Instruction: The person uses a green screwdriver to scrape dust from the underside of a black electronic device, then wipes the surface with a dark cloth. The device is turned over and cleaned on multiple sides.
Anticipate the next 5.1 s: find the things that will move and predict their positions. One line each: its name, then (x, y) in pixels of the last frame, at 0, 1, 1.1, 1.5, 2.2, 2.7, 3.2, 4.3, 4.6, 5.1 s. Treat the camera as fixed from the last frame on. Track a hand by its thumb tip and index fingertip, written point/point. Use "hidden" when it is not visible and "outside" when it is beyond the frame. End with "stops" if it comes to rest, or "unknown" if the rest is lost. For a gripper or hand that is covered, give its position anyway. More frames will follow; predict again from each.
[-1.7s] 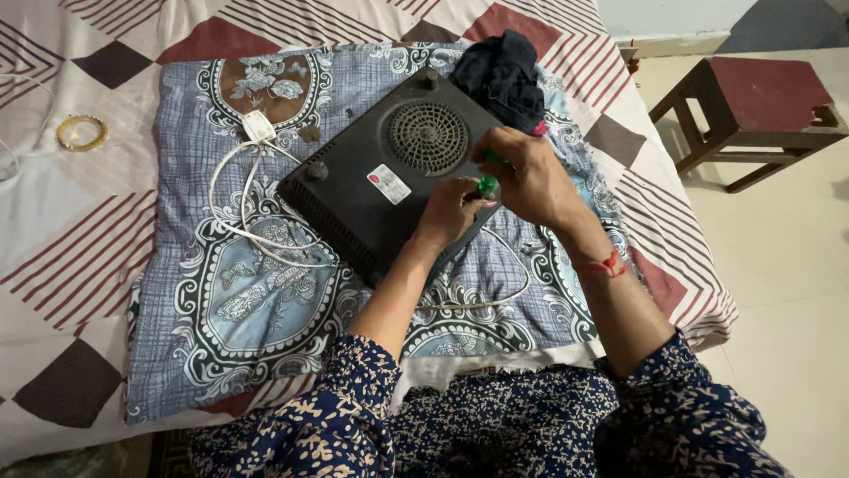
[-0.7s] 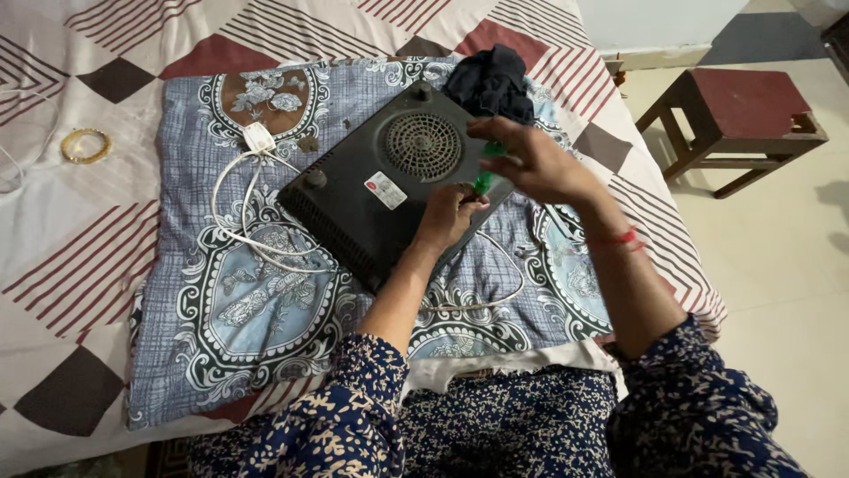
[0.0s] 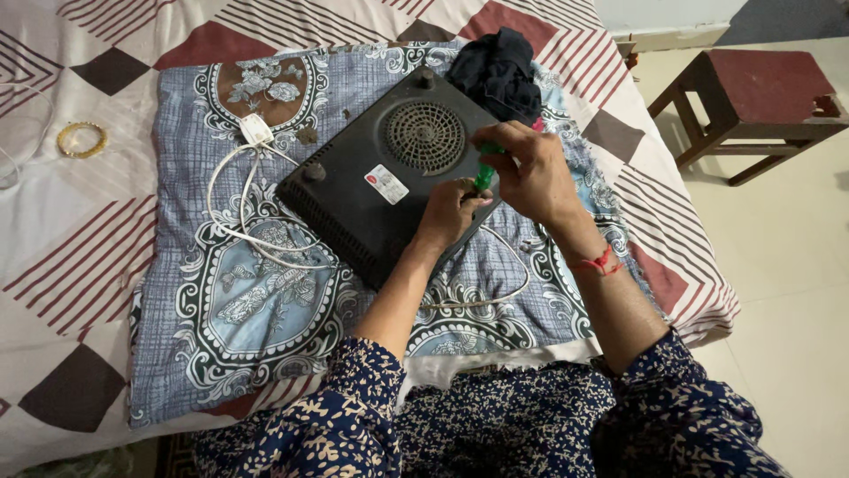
green-handled screwdriver: (484, 177) (488, 175) (490, 177) (485, 179) (520, 181) (560, 217) stops
dark cloth: (497, 77) (497, 77) (497, 77) (497, 77) (497, 77) (497, 77) (485, 63) (458, 147) (446, 182) (449, 206)
left hand: (488, 199)/(486, 193) (486, 204)/(486, 197) (484, 201)/(486, 197) (487, 202)/(487, 195) (493, 199)/(494, 190) (398, 183)/(384, 158) (386, 186)/(380, 156) (387, 180)/(378, 161) (384, 181)/(373, 161) (343, 189)/(316, 163)
right hand: (490, 157)/(477, 138) (493, 162)/(485, 131) (503, 166)/(480, 138) (494, 162)/(477, 143) (543, 150)/(544, 132) (566, 168)/(581, 172) (512, 87)/(512, 73) unknown

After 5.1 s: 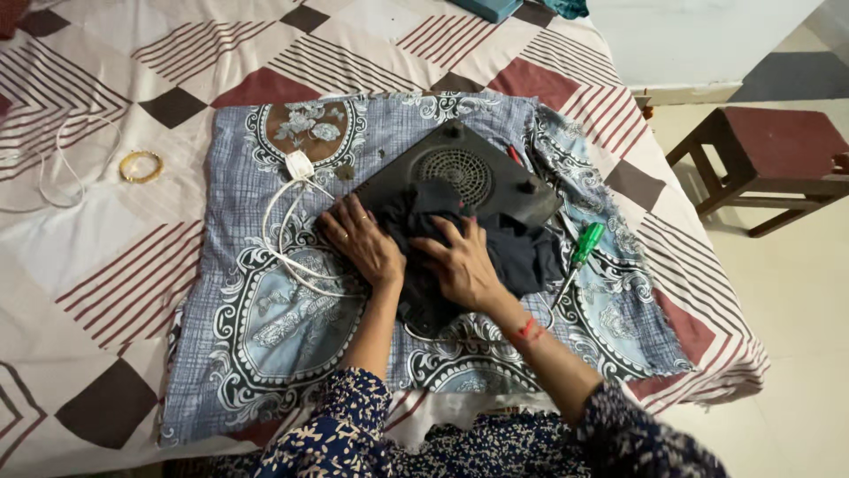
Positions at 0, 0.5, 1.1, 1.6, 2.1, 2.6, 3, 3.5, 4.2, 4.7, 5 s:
dark cloth: (475, 243) (472, 182) (494, 183) (505, 197) (530, 198) (503, 243) (494, 219) (441, 257) (438, 267) (403, 208) (445, 171)
left hand: (372, 220)/(349, 196) (376, 230)/(355, 198) (382, 231)/(357, 196) (379, 230)/(354, 196) (385, 230)/(355, 196) (381, 227)/(354, 195) (356, 217)/(331, 205) (325, 189)/(320, 189) (370, 189)/(343, 182) (432, 237)/(418, 207) (428, 226)/(414, 201)
right hand: (427, 266)/(410, 241) (437, 167)/(423, 142) (470, 172)/(481, 149) (476, 190)/(479, 173) (517, 174)/(545, 154) (463, 246)/(493, 210) (480, 227)/(477, 193) (397, 287)/(373, 249) (426, 276)/(392, 257) (355, 227)/(342, 190) (411, 150)/(409, 131)

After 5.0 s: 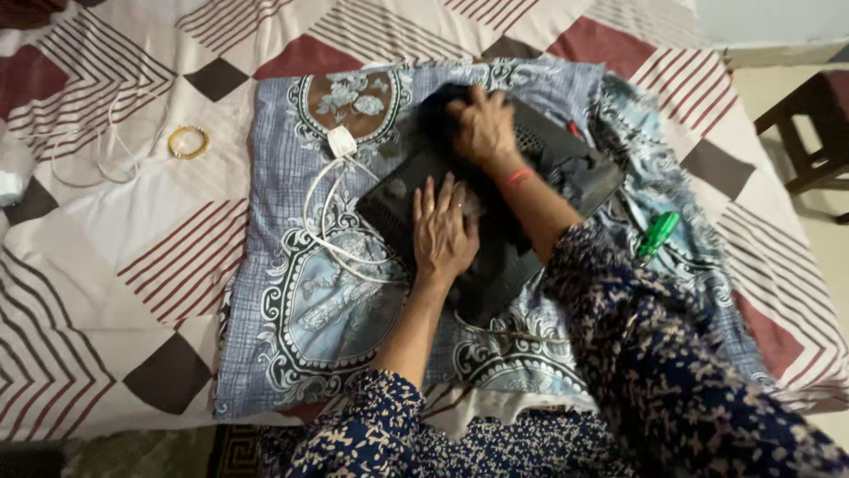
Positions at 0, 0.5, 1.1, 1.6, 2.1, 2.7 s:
dark cloth: (494, 153) (511, 162) (486, 248) (581, 179) (640, 208) (661, 224)
left hand: (473, 215)/(460, 187) (434, 193)/(413, 173) (417, 213)/(401, 197) (508, 279)/(473, 214) (517, 300)/(482, 222) (523, 315)/(505, 239)
right hand: (456, 130)/(455, 108) (485, 154)/(493, 126) (455, 313)/(428, 295) (600, 225)/(590, 194) (619, 234)/(649, 201) (607, 194)/(584, 205)

